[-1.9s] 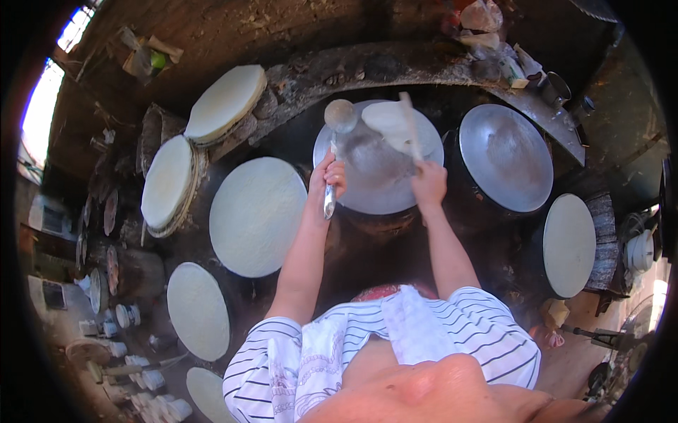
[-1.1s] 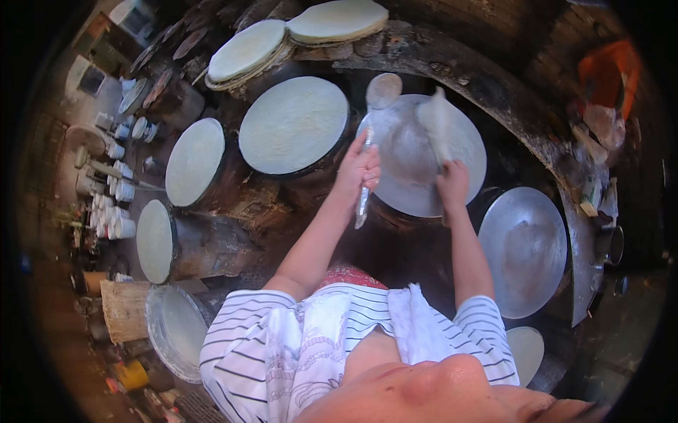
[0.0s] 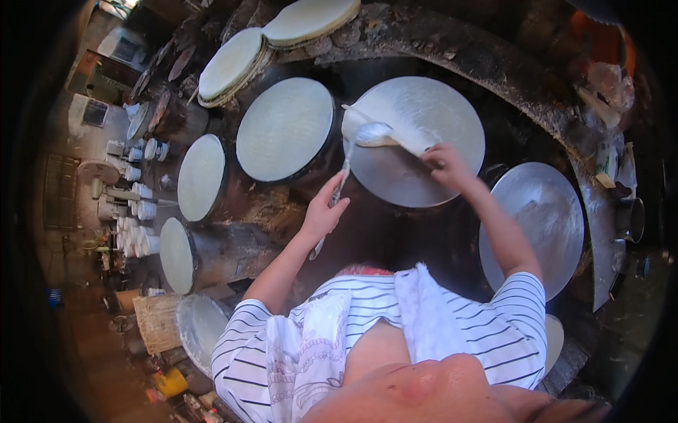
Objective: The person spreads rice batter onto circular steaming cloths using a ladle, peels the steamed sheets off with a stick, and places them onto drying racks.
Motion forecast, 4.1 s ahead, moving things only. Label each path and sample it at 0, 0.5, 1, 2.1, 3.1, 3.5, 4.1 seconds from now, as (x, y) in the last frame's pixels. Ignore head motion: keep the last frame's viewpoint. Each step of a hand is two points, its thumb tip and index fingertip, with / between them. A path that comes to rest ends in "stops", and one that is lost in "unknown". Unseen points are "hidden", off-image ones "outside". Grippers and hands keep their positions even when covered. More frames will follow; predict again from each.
metal ladle: (345, 174) (345, 196) (345, 200) (235, 168) (339, 173) (383, 171) (404, 138)
long flat wooden spreading stick: (394, 135) (417, 131) (408, 162) (362, 202) (420, 224) (461, 209) (438, 190)
left hand: (350, 203)/(344, 174) (339, 226)/(339, 200) (346, 222)/(343, 196) (234, 194)/(240, 162) (338, 196)/(343, 161) (375, 201)/(382, 166) (410, 136)/(397, 144)
right hand: (437, 167)/(428, 159) (455, 165)/(447, 154) (452, 195)/(443, 184) (354, 206)/(363, 201) (411, 261)/(417, 250) (445, 229)/(455, 218) (441, 222)/(446, 211)

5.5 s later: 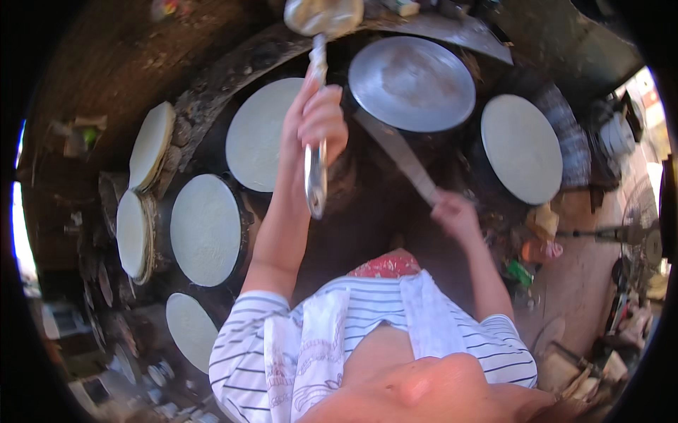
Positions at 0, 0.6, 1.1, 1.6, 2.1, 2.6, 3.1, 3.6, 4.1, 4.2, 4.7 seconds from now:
metal ladle: (319, 74) (462, 76) (432, 63) (402, 66) (391, 84) (390, 114) (417, 140) (429, 143) (414, 152) (411, 132) (362, 97)
long flat wooden spreading stick: (413, 169) (480, 118) (467, 103) (472, 87) (436, 80) (435, 86) (434, 75) (428, 70) (462, 114) (467, 98) (380, 117)
left hand: (312, 81)/(308, 96) (459, 71)/(456, 80) (440, 73)/(431, 62) (408, 71)/(400, 59) (406, 90)/(387, 82) (409, 124)/(386, 110) (425, 161)/(413, 139) (435, 170)/(426, 146) (427, 164)/(410, 145) (425, 144)/(407, 126) (376, 125)/(350, 97)
right hand: (440, 205)/(441, 188) (475, 140)/(479, 126) (469, 130)/(469, 118) (474, 111)/(471, 101) (463, 100)/(456, 93) (469, 103)/(461, 97) (469, 92)/(460, 87) (464, 88)/(454, 82) (492, 119)/(480, 110) (501, 120)/(491, 109) (391, 131)/(388, 127)

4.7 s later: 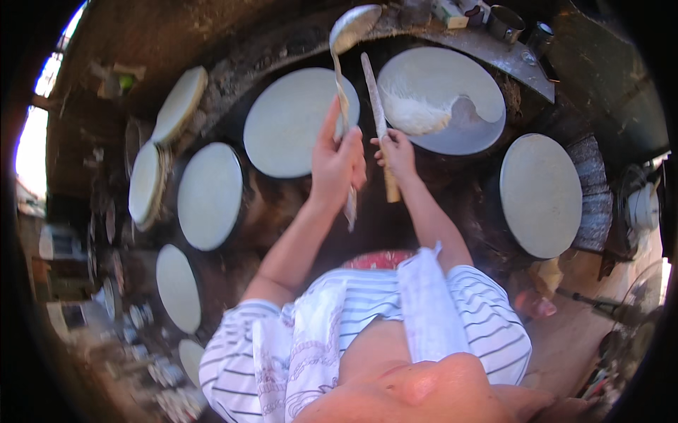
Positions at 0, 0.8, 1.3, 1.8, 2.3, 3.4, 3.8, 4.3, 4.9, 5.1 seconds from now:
metal ladle: (343, 106) (283, 141) (405, 120) (458, 100) (458, 87) (353, 181) outside (295, 411) hidden hidden
long flat wooden spreading stick: (380, 125) (409, 188) (431, 185) (506, 136) (493, 139) (469, 168) (362, 307) (400, 310) (504, 282) (505, 276)
left hand: (351, 136)/(334, 104) (305, 175)/(295, 138) (409, 151)/(398, 113) (456, 132)/(446, 101) (446, 84)/(445, 84) (347, 175)/(347, 197) outside (284, 399)/(286, 392) outside (293, 407)/(302, 419)
right hand: (389, 141)/(388, 136) (410, 200)/(411, 190) (456, 198)/(450, 191) (501, 161)/(503, 150) (503, 161)/(501, 155) (459, 188)/(460, 177) (398, 321)/(391, 310) (418, 321)/(420, 312) (513, 290)/(513, 290) (513, 286)/(513, 286)

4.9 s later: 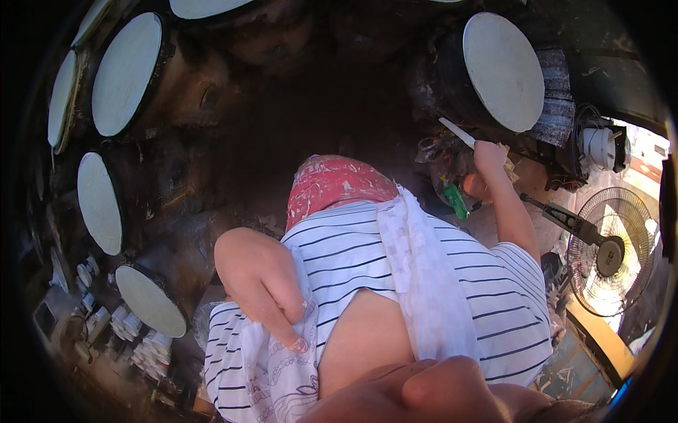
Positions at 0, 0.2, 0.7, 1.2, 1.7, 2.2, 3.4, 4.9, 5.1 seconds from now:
long flat wooden spreading stick: (471, 142) (473, 134) (469, 133) (461, 131) (455, 158) (560, 117) (588, 83) hidden hidden
round cooked rice sheet: (503, 72) (503, 72) (503, 72) (503, 72) (503, 72) (503, 72) (530, 67) hidden hidden
left hand: (266, 329)/(296, 344) (226, 295)/(246, 318) (184, 276)/(195, 291) (185, 277)/(196, 293) (182, 148)/(177, 129) (584, 76)/(582, 70) (517, 16)/(515, 11) unknown
right hand: (482, 151)/(480, 153) (484, 145)/(482, 146) (475, 141)/(476, 142) (470, 142)/(470, 143) (476, 184)/(477, 177) (554, 150)/(553, 145) (575, 91)/(580, 98) unknown

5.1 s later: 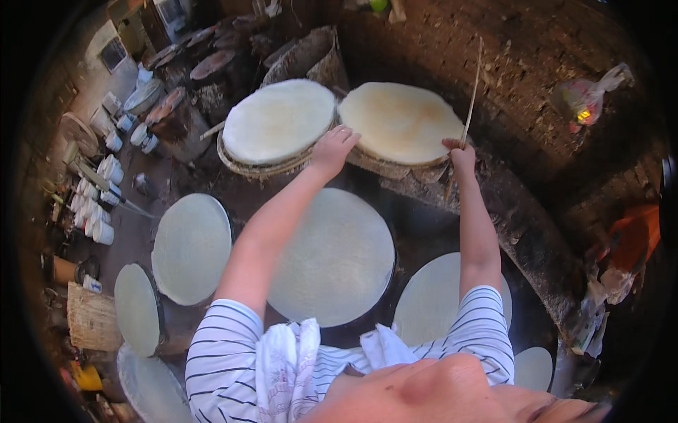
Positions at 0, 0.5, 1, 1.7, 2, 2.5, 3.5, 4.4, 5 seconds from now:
metal ladle: hidden hidden (182, 398) (175, 395) (165, 396) hidden hidden outside outside
long flat wooden spreading stick: (468, 116) (445, 121) (164, 380) (172, 386) (175, 402) hidden hidden outside outside
left hand: (348, 146)/(355, 140) (216, 321)/(214, 312) (192, 396)/(179, 395) (178, 398)/(178, 395) (164, 394)/(165, 396) unknown
right hand: (454, 155)/(446, 143) (432, 148)/(430, 143) (182, 381)/(171, 373) (175, 388)/(174, 382) (180, 407)/(182, 405) unknown

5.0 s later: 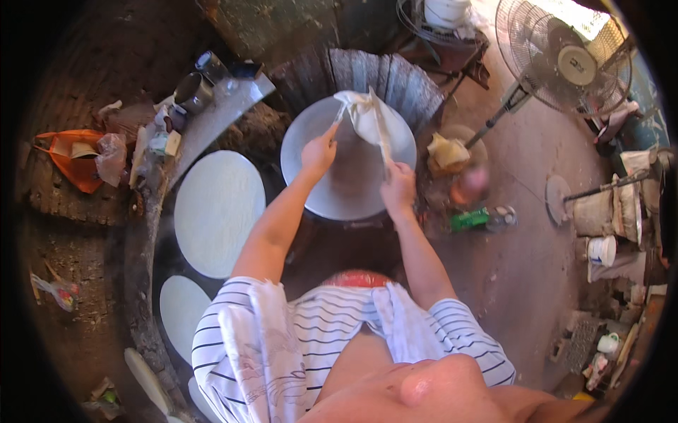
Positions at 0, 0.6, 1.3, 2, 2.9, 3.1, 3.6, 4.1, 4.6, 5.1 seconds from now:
metal ladle: (336, 124) (296, 149) (319, 205) (346, 230) (333, 235) (338, 234) (271, 269) (271, 293) (332, 256) (368, 216)
long flat wooden spreading stick: (383, 143) (366, 153) (392, 115) (341, 156) (367, 162) (377, 152) (306, 226) (363, 214) (393, 178) (398, 177)
left hand: (337, 147)/(340, 129) (301, 172)/(296, 151) (335, 223)/(316, 208) (365, 257)/(346, 238) (354, 255)/(334, 240) (355, 252)/(336, 235) (285, 282)/(267, 257) (289, 314)/(270, 283) (347, 271)/(327, 242) (384, 232)/(362, 208)
right hand: (392, 181)/(390, 165) (388, 183)/(383, 170) (410, 148)/(401, 139) (388, 153)/(374, 152) (413, 158)/(401, 154) (422, 166)/(410, 159) (313, 237)/(314, 231) (356, 233)/(358, 221) (404, 208)/(400, 195) (411, 197)/(406, 187)

